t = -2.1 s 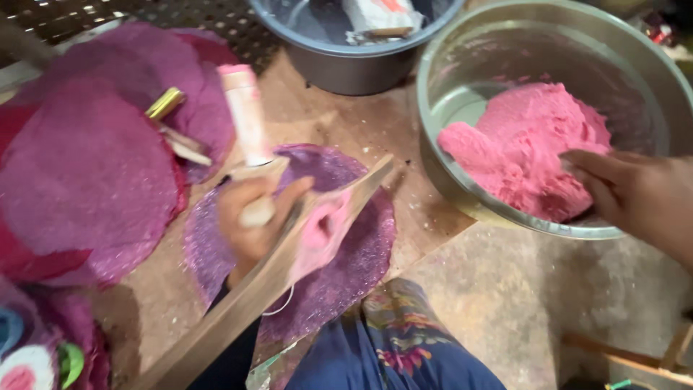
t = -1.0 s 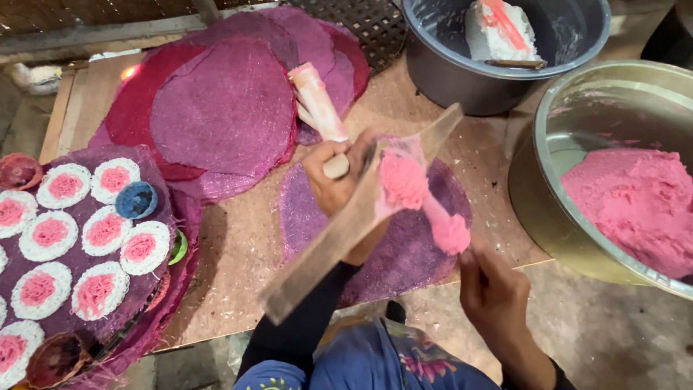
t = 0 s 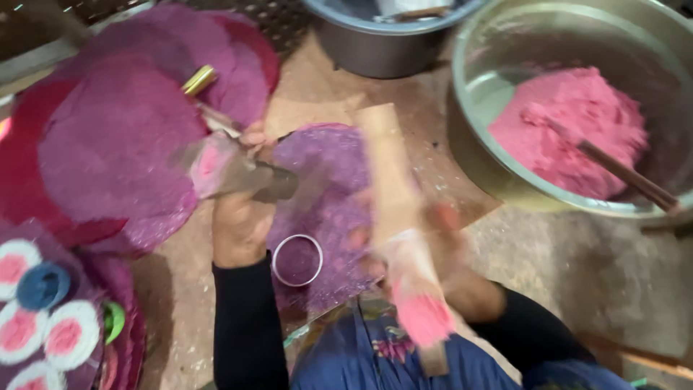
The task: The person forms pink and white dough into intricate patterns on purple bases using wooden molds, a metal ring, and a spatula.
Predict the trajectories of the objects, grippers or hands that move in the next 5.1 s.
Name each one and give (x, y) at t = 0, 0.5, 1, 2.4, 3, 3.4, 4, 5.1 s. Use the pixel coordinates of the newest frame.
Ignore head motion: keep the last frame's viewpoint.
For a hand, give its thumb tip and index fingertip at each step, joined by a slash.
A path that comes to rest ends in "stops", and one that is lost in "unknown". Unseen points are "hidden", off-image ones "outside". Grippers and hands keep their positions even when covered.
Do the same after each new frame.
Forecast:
wooden dough press with dark barrel: (222, 168) (319, 265) (354, 290) (302, 265) (286, 259) (305, 259) (211, 278) (397, 205)
light wooden plunger with handles: (403, 244) (443, 218) (389, 264) (324, 235) (314, 233) (326, 231) (273, 219) (430, 164)
thin white metal ring: (297, 260) (297, 260) (297, 260) (297, 260) (297, 260) (297, 260) (297, 278) (309, 255)
left hand: (269, 170)/(255, 140) (347, 269)/(334, 243) (376, 281)/(357, 249) (152, 273)/(170, 257) (148, 264)/(172, 268) (166, 263)/(182, 240) (286, 244)/(258, 226) (246, 224)/(292, 179)
right hand: (451, 192)/(351, 193) (435, 244)/(432, 154) (395, 310)/(377, 232) (391, 214)/(409, 225) (373, 222)/(405, 210) (387, 213)/(422, 217) (326, 278)/(307, 249) (466, 218)/(441, 221)

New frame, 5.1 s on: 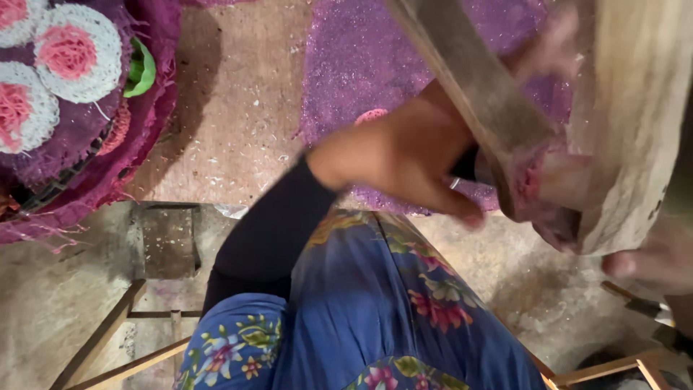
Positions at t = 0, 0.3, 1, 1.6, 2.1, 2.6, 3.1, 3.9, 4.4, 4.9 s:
wooden dough press with dark barrel: (525, 173) (470, 163) (449, 180) (408, 151) (478, 148) (193, 68) (189, 84) (279, 107) (355, 152) (499, 215)
light wooden plunger with handles: (623, 163) (532, 158) (501, 174) (467, 163) (542, 160) (372, 104) (313, 90) (247, 55) (377, 103) (585, 247)
thin white metal ring: (410, 170) (430, 168) (430, 168) (430, 168) (430, 168) (433, 174) (500, 164) (425, 157) stops
round purple mesh-covered tray: (433, 76) (433, 76) (433, 76) (433, 76) (433, 76) (433, 76) (433, 76) (486, 126) (487, 116) (487, 116)
left hand: (402, 86)/(493, 62) (319, 0)/(424, 36) (358, 58)/(383, 93) (323, 41)/(344, 81) (466, 187)/(490, 145) (397, 143)/(396, 106) (364, 125)/(354, 95) (330, 89)/(299, 47) (386, 97)/(373, 56) (508, 206)/(547, 175)
right hand: (618, 256)/(554, 224) (571, 209)/(528, 210) (529, 214)/(543, 234) (477, 207)/(498, 205) (565, 214)/(562, 220) (423, 203)/(433, 157) (481, 193)/(543, 123) (588, 160)/(579, 145) (576, 187)/(589, 186) outside

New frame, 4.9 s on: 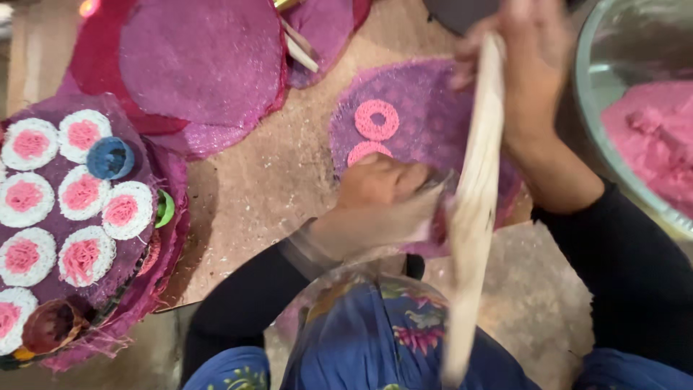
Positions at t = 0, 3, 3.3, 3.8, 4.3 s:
wooden dough press with dark barrel: (417, 214) (487, 106) (483, 113) (486, 118) (487, 113)
light wooden plunger with handles: (474, 211) (454, 11) (463, 20) (468, 20) (473, 12)
left hand: (422, 205)/(431, 173) (447, 64)/(451, 30) (455, 61)/(458, 25) (460, 61)/(461, 27) (467, 68)/(464, 36)
right hand: outside/(495, 15) outside outside outside outside

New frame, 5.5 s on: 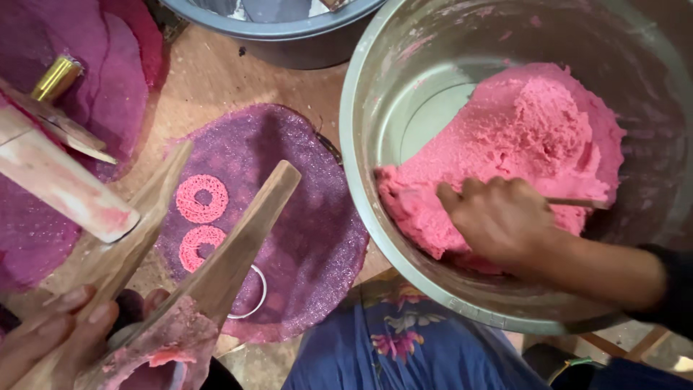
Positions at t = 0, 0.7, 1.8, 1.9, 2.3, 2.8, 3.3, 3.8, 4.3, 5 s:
wooden dough press with dark barrel: (162, 352) (161, 382) (269, 328) (261, 321) (116, 337) (100, 353) (115, 332) (30, 345) (81, 314) (232, 379)
light wooden plunger with handles: (114, 244) (106, 268) (168, 248) (144, 259) outside outside outside (203, 308) (325, 289) (267, 368)
wooden spatula: (487, 197) (491, 167) (378, 292) (315, 318) (314, 371) (220, 351) (239, 330) (417, 269) (377, 255) hidden
left hand: (150, 298)/(84, 321) (155, 318)/(82, 342) (253, 265)/(232, 271) (242, 272)/(223, 277) (106, 308)/(51, 324) (42, 342)/(10, 356) (56, 311)/outside (53, 307)/(32, 285) (138, 302)/(125, 277) outside/(235, 357)
right hand: (483, 206)/(466, 187) (524, 192)/(504, 165) (437, 293)/(407, 262) (385, 305)/(350, 275) (368, 340)/(331, 329) (297, 350)/(258, 341) (300, 335)/(284, 319) (385, 294)/(385, 248) (311, 309)/(310, 254) outside/(247, 335)

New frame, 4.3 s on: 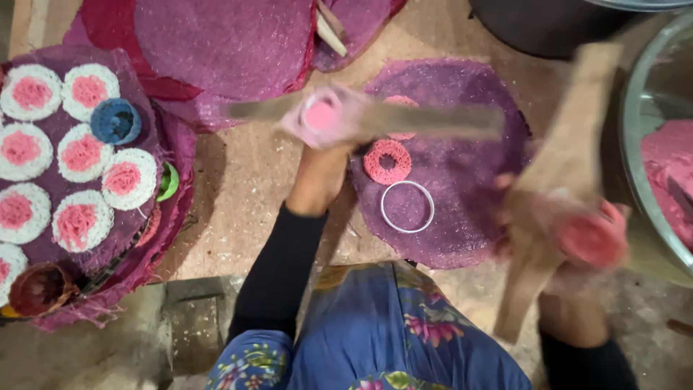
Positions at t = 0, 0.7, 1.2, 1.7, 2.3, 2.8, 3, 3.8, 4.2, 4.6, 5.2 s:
wooden dough press with dark barrel: (323, 116) (414, 240) (429, 216) (517, 183) (454, 181) (405, 170) (397, 170) (390, 159) (379, 177) (395, 146) (271, 154)
light wooden plunger with handles: (558, 211) (533, 231) (493, 224) (585, 215) (525, 180) (453, 145) (439, 151) (435, 154) (424, 164) (439, 120) (330, 129)
thin white metal ring: (407, 207) (407, 207) (407, 207) (407, 207) (407, 207) (407, 207) (407, 207) (407, 207) (407, 207) (407, 207) (369, 187)
round purple mesh-covered tray: (444, 163) (444, 163) (444, 163) (450, 165) (417, 159) stops
left hand: (371, 133)/(369, 109) (431, 261)/(430, 224) (413, 224)/(404, 190) (370, 196)/(352, 193) (329, 78)/(350, 65) (273, 80)/(336, 81) (263, 89)/(309, 96) (275, 87)/(303, 105) (261, 101)/(296, 85) (415, 166)/(401, 132) (353, 166)/(318, 128)
right hand: (563, 214)/(534, 181) (479, 285)/(542, 191) (498, 275)/(442, 245) (543, 266)/(493, 209) (540, 242)/(506, 214) (507, 176)/(486, 201) (491, 181)/(480, 184) (481, 190)/(505, 193) (470, 192)/(501, 201) (494, 137)/(452, 167) (378, 201)/(361, 166)

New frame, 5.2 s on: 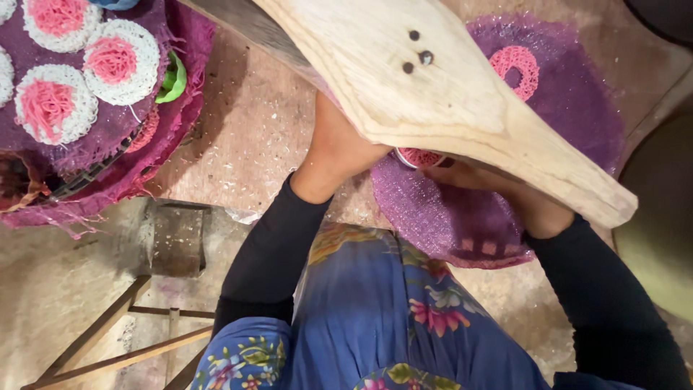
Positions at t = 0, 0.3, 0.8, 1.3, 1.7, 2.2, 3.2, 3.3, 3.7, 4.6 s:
wooden dough press with dark barrel: (319, 78) (313, 72) (401, 124) (491, 186) (452, 185) (461, 190) (451, 142) (414, 93) (288, 88) (269, 105)
light wooden plunger with handles: (406, 65) (405, 68) (487, 124) (547, 182) (507, 191) (521, 194) (509, 153) (492, 131) (371, 102) (345, 109)
thin white metal ring: (420, 149) (445, 166) (437, 192) (437, 192) (437, 192) (437, 192) (437, 192) (437, 192) (432, 186) (489, 145)
left hand: (420, 122)/(389, 59) (416, 126)/(389, 67) (468, 168)/(456, 123) (355, 32)/(477, 58) (370, 49)/(397, 96) (386, 78)/(401, 110) (488, 189)/(508, 139) (483, 167)/(492, 125) (407, 141)/(393, 106) (386, 145)/(361, 105)
right hand: (423, 168)/(418, 121) (439, 197)/(442, 132) (579, 212)/(551, 162) (578, 233)/(544, 240) (529, 227)/(527, 234) (545, 236)/(573, 258) (577, 219)/(551, 226) (549, 201)/(524, 197) (419, 198)/(423, 157) (459, 180)/(519, 117)

